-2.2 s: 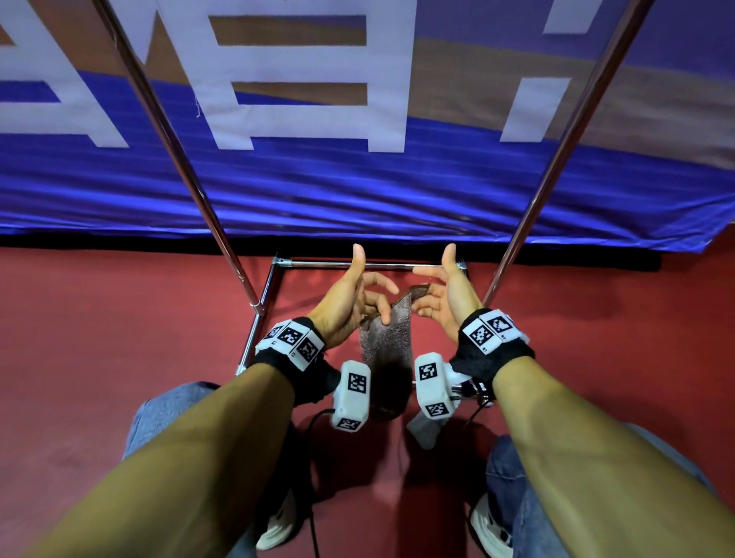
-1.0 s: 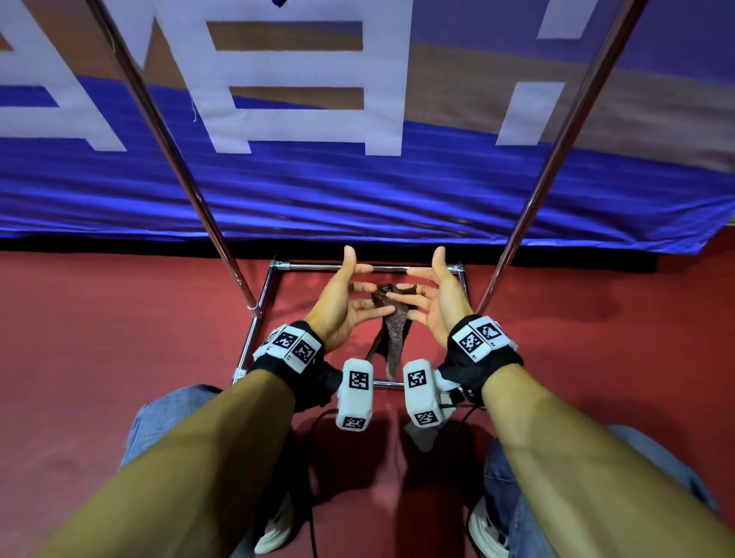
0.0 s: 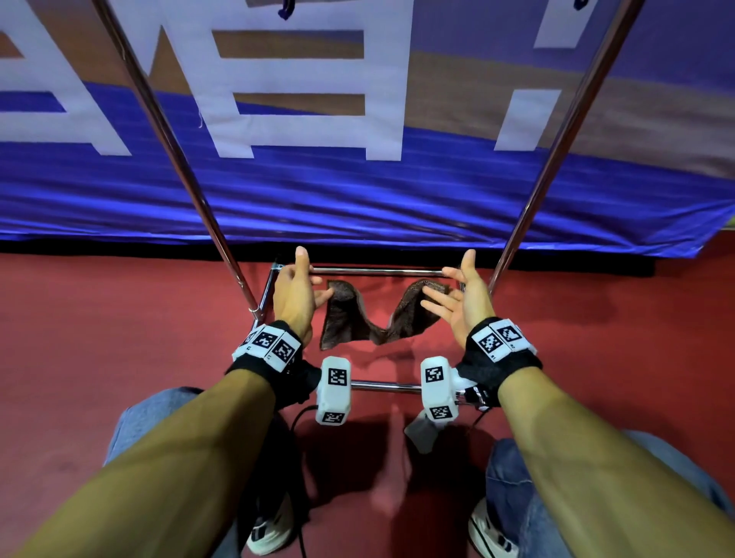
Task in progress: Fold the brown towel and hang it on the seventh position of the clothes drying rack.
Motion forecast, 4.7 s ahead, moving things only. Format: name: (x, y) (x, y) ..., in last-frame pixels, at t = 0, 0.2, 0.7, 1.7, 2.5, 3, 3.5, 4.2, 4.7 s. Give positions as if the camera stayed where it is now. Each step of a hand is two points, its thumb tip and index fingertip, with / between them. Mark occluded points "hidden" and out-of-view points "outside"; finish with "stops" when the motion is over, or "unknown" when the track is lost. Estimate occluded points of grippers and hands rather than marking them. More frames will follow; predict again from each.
brown towel: (379, 331) (381, 330) (385, 336) (371, 337) (371, 323) (368, 318) (377, 351) (372, 338) (383, 347)
left hand: (299, 247)/(315, 269) (288, 247)/(303, 266) (308, 255)/(336, 288) (355, 259)/(371, 281) (354, 271)/(364, 266) (349, 267)/(358, 268) (384, 272)/(394, 297) (350, 248)/(377, 286) (383, 269)/(394, 292)
right hand: (463, 250)/(436, 269) (475, 250)/(443, 267) (460, 259)/(440, 279) (426, 261)/(402, 290) (419, 264)/(400, 292) (414, 270)/(400, 297) (420, 258)/(404, 288) (409, 266)/(391, 292) (420, 260)/(399, 289)

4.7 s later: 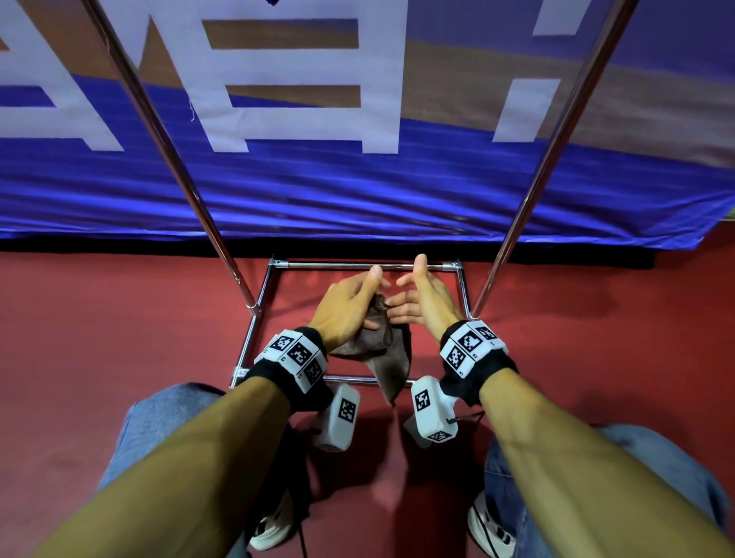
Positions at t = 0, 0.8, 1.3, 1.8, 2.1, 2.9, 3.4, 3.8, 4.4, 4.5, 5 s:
brown towel: (380, 343) (372, 318) (367, 318) (370, 330) (359, 327) (368, 348) (369, 329) (375, 336) (370, 319) (371, 319) (372, 326)
left hand: (379, 264)/(391, 287) (328, 238)/(343, 271) (333, 249)/(341, 272) (346, 285)/(344, 273) (355, 283)/(351, 276) (376, 290)/(367, 281) (368, 297)/(372, 285) (355, 292)/(365, 290) (343, 281)/(343, 281) (344, 277)/(337, 279) (345, 272)/(338, 277)
right hand: (417, 255)/(396, 284) (426, 262)/(412, 295) (425, 255)/(398, 297) (422, 255)/(392, 290) (414, 257)/(378, 290) (411, 254)/(377, 275) (397, 288)/(392, 270) (402, 313)/(417, 264) (402, 295)/(404, 293) (403, 290)/(413, 292) (410, 279)/(421, 282)

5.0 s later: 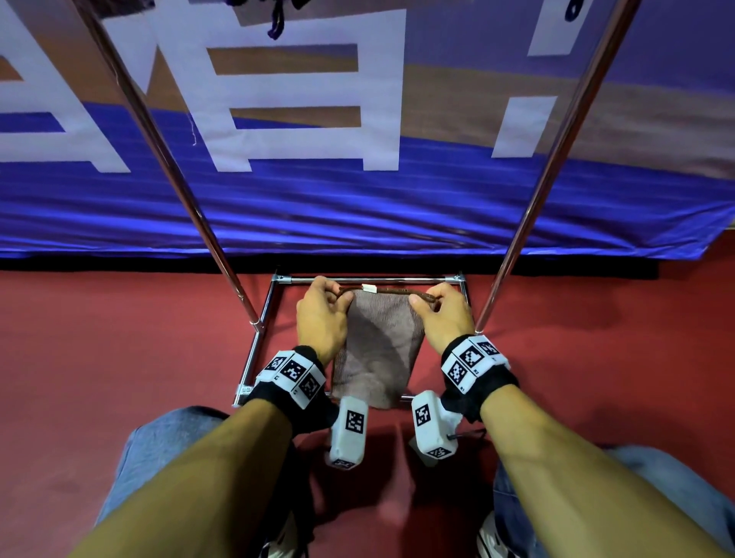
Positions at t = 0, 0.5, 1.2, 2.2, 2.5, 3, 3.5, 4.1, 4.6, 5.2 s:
brown towel: (376, 344) (380, 331) (384, 352) (390, 352) (381, 344) (383, 343) (381, 335) (378, 328) (380, 342) (395, 349)
left hand: (348, 290)/(340, 295) (354, 293)/(347, 295) (368, 301)/(362, 301) (386, 306)/(380, 305) (399, 314)/(377, 299) (375, 312)/(377, 299) (380, 309)/(375, 304) (384, 313)/(377, 311) (379, 316)/(368, 298) (378, 313)/(391, 309)
right hand: (412, 296)/(423, 299) (407, 295)/(416, 304) (400, 303)/(402, 303) (386, 303)/(390, 306) (405, 280)/(391, 304) (391, 315)/(393, 304) (387, 320)/(390, 314) (388, 321)/(393, 311) (388, 321)/(392, 313) (394, 326)/(381, 321)

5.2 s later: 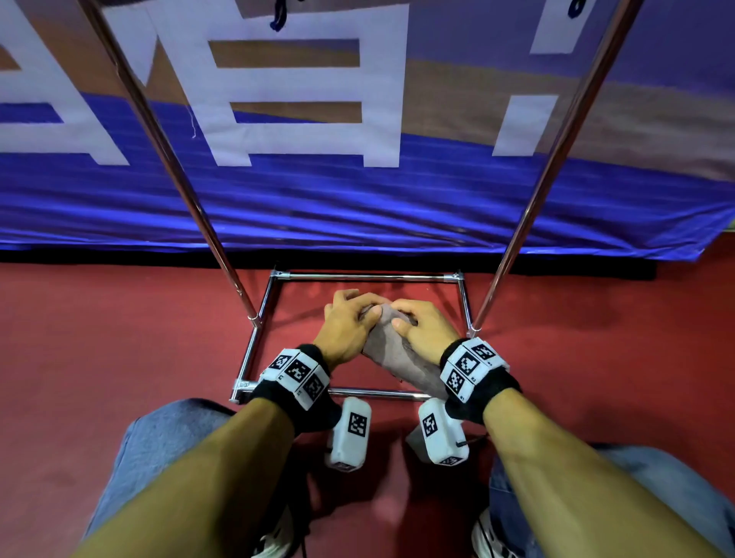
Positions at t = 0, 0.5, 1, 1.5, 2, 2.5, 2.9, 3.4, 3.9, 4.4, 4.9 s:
brown towel: (393, 345) (391, 344) (387, 341) (429, 280) (486, 113) outside outside outside outside outside outside
left hand: (377, 309)/(390, 305) (387, 320)/(381, 319) (388, 311)/(378, 331) (423, 242)/(418, 263) (461, 12)/(455, 49) outside outside outside outside outside outside
right hand: (393, 322)/(380, 317) (395, 320)/(389, 315) (405, 312)/(401, 316) (454, 247)/(474, 248) (527, 28)/(551, 38) outside outside outside outside outside outside

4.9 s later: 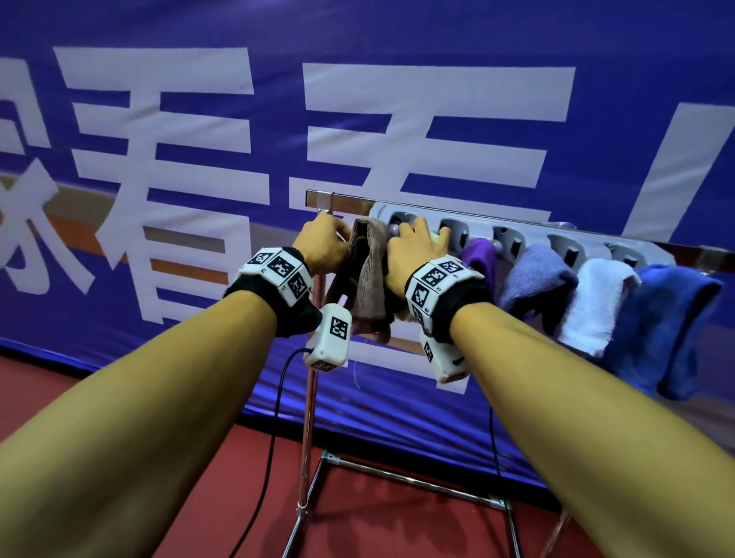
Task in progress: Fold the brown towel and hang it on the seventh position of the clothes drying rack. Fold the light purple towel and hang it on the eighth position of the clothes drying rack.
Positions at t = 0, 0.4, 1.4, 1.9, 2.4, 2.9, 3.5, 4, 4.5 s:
left hand: (353, 244)/(353, 252) (339, 207)/(357, 210) (489, 461)/(497, 468) outside outside outside outside outside (479, 539)/outside
right hand: (387, 269)/(390, 255) (406, 244)/(399, 260) (504, 471)/(508, 485) outside outside outside outside outside (479, 554)/outside

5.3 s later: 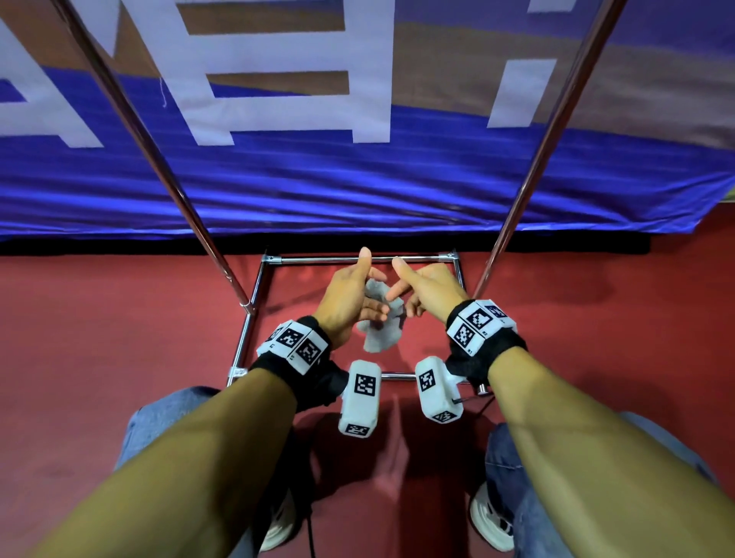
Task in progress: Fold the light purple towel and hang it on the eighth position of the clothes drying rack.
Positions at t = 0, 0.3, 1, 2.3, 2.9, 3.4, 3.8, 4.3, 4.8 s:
light purple towel: (381, 319) (388, 334) (378, 343) (352, 326) (368, 312) (382, 320) (377, 311) (367, 310) (368, 310)
left hand: (368, 247)/(384, 280) (367, 257)/(384, 303) (360, 254)/(380, 293) (338, 246)/(357, 273) (338, 249)/(361, 278) (375, 290)/(381, 283) (382, 290)/(378, 273) (362, 273)/(363, 274) (357, 274)/(355, 279)
right hand: (391, 256)/(388, 297) (399, 252)/(395, 295) (383, 257)/(383, 297) (387, 261)/(384, 307) (394, 257)/(381, 300) (393, 300)/(389, 276) (388, 290)/(388, 274) (383, 299)/(392, 277) (393, 285)/(395, 273)

